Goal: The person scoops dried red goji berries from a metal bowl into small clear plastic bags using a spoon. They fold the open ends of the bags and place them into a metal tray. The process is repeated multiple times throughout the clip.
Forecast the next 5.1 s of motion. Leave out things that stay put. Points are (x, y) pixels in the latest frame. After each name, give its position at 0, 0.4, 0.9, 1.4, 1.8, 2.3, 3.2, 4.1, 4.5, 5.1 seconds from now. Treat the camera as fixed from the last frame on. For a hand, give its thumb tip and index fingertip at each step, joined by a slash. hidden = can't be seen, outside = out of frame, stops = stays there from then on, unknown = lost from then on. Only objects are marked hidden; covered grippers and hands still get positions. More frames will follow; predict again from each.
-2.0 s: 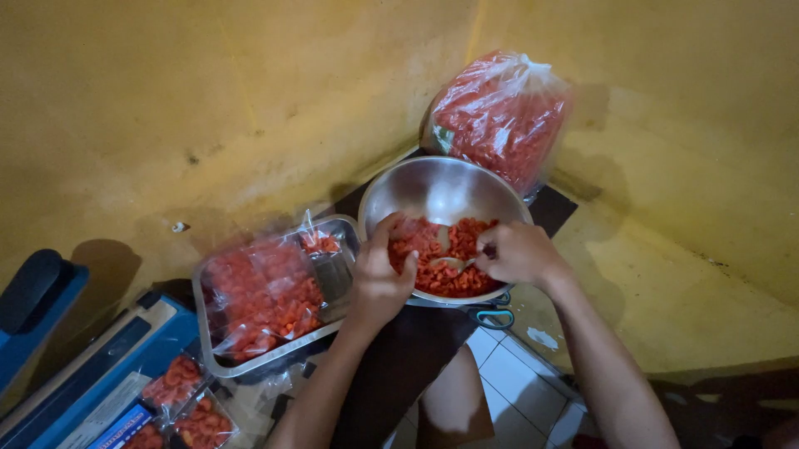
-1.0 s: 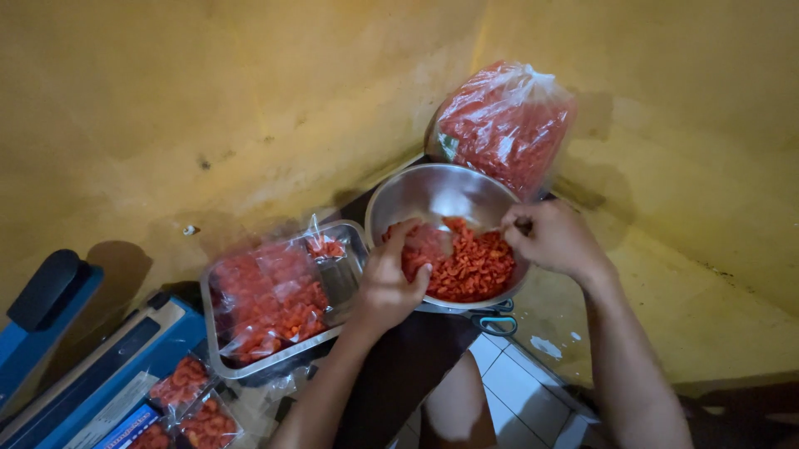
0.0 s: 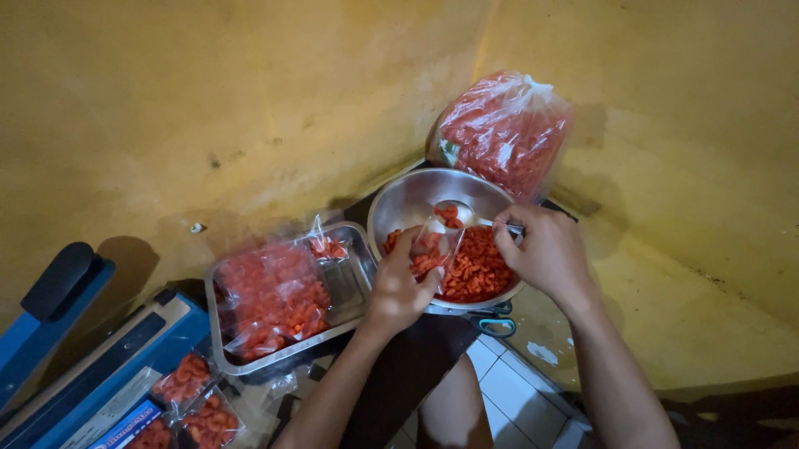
metal spoon: (474, 220) (474, 222) (474, 216) (465, 273) (462, 273) stops
small clear plastic bag: (434, 247) (435, 250) (433, 251) (440, 255) (434, 260) (287, 283) (271, 290) (258, 302) (259, 300) (329, 327)
left hand: (441, 269)/(427, 228) (439, 270)/(427, 231) (441, 270)/(429, 233) (442, 264)/(436, 244) (435, 268)/(433, 246) (282, 284)/(270, 279) (263, 310)/(237, 286) (250, 307)/(243, 303) (260, 309)/(231, 279) (322, 318)/(303, 299)
right hand: (496, 229)/(499, 228) (494, 233)/(497, 232) (494, 231)/(494, 229) (477, 260)/(476, 248) (447, 232)/(447, 227) (291, 244)/(288, 238) (280, 267)/(279, 263) (258, 302)/(266, 296) (267, 304)/(280, 303) (341, 314)/(340, 307)

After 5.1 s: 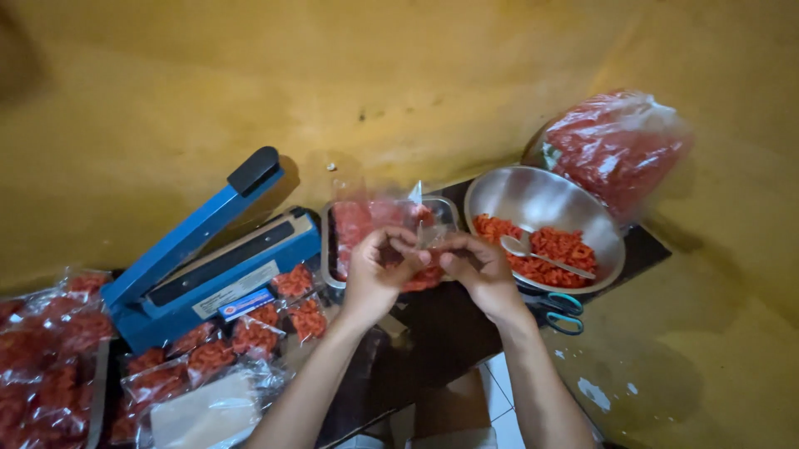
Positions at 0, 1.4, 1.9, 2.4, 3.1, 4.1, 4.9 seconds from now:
small clear plastic bag: (424, 259) (448, 275) (488, 274) (462, 274) (459, 292) (444, 287) (469, 307)
left hand: (423, 248)/(409, 231) (456, 291)/(450, 258) (420, 259)/(421, 238) (462, 290)/(448, 256) (454, 278)/(459, 278) (470, 308)/(443, 270) (471, 299)/(470, 287)
right hand: (436, 253)/(435, 247) (466, 265)/(468, 267) (495, 256)/(500, 258) (484, 268)/(486, 264) (471, 279)/(474, 272) (456, 285)/(456, 273) (484, 285)/(480, 275)

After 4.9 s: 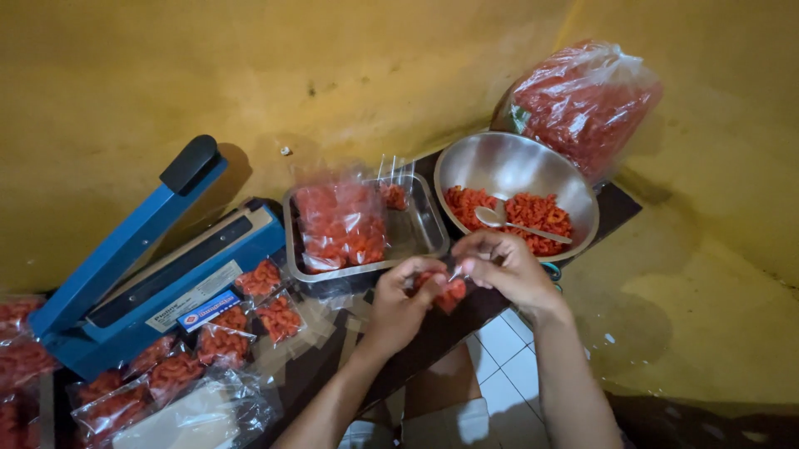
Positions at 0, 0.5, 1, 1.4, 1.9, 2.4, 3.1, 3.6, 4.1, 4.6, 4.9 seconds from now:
small clear plastic bag: (447, 287) (435, 272) (423, 266) (424, 264) (427, 260) (419, 269) (426, 259) (426, 253) (422, 255) (423, 260) (420, 269)
left hand: (448, 278)/(446, 265) (428, 260)/(428, 258) (428, 264)/(422, 255) (409, 249)/(412, 247) (421, 259)/(418, 248) (424, 255)/(414, 246) (416, 253)/(417, 254) (408, 254)/(408, 243) (406, 258)/(404, 252) (419, 265)/(402, 236) (411, 262)/(405, 248)
right hand: (460, 264)/(456, 253) (449, 253)/(447, 255) (425, 262)/(424, 261) (438, 251)/(435, 254) (443, 243)/(442, 247) (422, 254)/(421, 256) (448, 243)/(440, 248) (451, 246)/(442, 264) (447, 259)/(447, 266) (436, 266)/(453, 251) (433, 264)/(444, 255)

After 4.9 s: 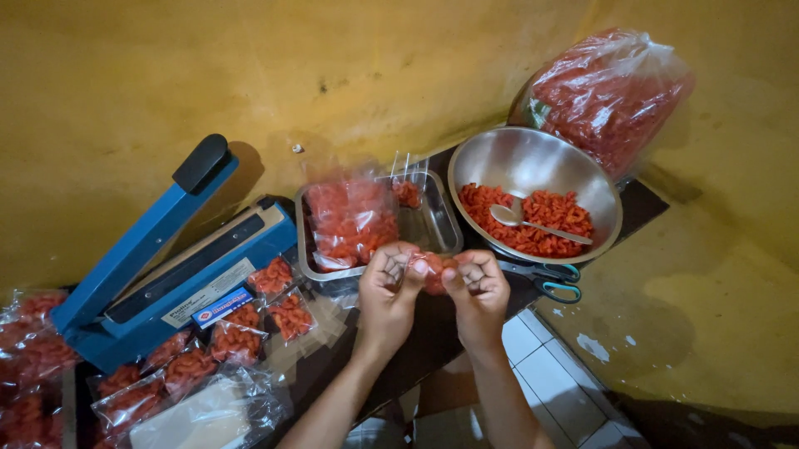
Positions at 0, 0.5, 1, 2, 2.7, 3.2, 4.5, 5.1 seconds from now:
small clear plastic bag: (432, 271) (455, 294) (448, 285) (453, 272) (409, 191) stops
left hand: (422, 264)/(417, 250) (456, 285)/(447, 271) (450, 280)/(443, 258) (451, 274)/(445, 271) (436, 270)/(432, 264) (432, 267)/(434, 259) (407, 268)/(404, 243) (253, 440)/(254, 420)
right hand: (446, 266)/(457, 256) (464, 277)/(457, 280) (467, 266)/(460, 284) (458, 262)/(458, 250) (401, 182)/(411, 180) (417, 191)/(402, 176) (418, 268)/(407, 247) (280, 385)/(292, 392)

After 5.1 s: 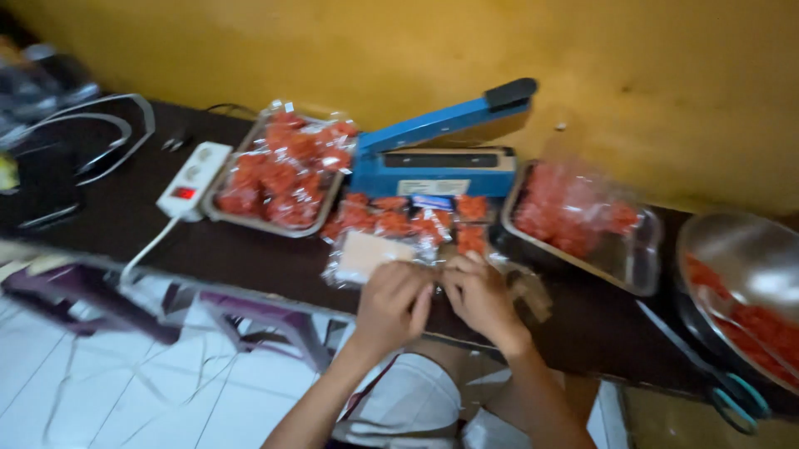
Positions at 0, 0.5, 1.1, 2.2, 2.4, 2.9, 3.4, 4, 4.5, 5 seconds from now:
small clear plastic bag: hidden hidden hidden hidden (425, 268) (502, 278) (559, 306) (674, 383) (785, 369) outside
left hand: (435, 287)/(441, 277) (361, 264)/(367, 255) (362, 263)/(369, 253) (367, 263)/(372, 254) (368, 264)/(373, 255) (506, 302)/(473, 228) (565, 297)/(561, 274) (687, 370)/(695, 356) outside outside
right hand: (444, 279)/(447, 289) (408, 291)/(407, 264) (415, 272)/(413, 270) (425, 274)/(425, 276) (439, 268)/(436, 272) (535, 288)/(533, 294) (600, 332)/(581, 321) (671, 376)/(662, 366) (781, 382)/(773, 368) outside

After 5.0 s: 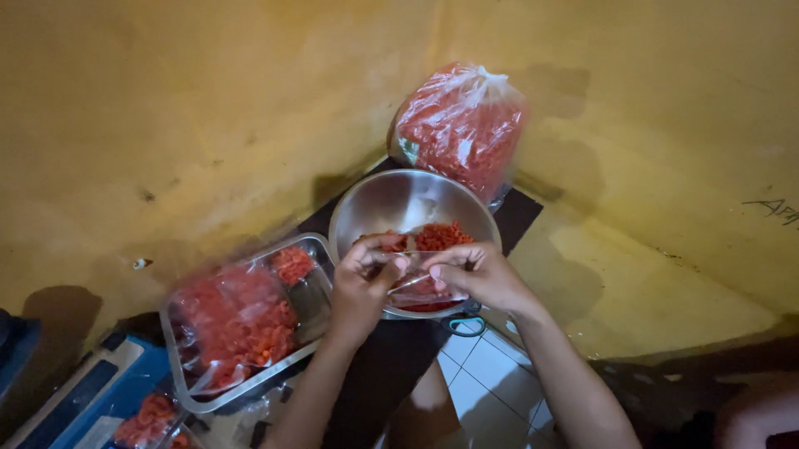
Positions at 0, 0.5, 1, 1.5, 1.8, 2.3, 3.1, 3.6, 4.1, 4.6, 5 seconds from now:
metal spoon: (425, 270) (423, 268) (422, 267) (425, 264) (427, 262) (440, 243) (444, 266) (446, 280) (461, 250) (464, 254) (452, 257)
small clear plastic bag: (422, 278) (418, 277) (396, 259) (402, 263) (399, 262) (399, 260) (406, 258) (410, 260) stops
left hand: (407, 262)/(398, 238) (410, 274)/(411, 267) (384, 255)/(388, 252) (390, 265)/(388, 257) (388, 262)/(389, 254) (387, 260)/(387, 253) (389, 259)/(393, 253) (392, 262)/(393, 257) (395, 263)/(397, 256) stops
right hand: (433, 271)/(424, 262) (417, 274)/(411, 275) (441, 272)/(443, 266) (446, 263)/(450, 269) (435, 260)/(437, 256) (461, 246)/(473, 250) (465, 252)/(471, 265) (467, 277)/(473, 280) (482, 247)/(481, 258) (458, 263)/(475, 265) (466, 262)/(472, 259)

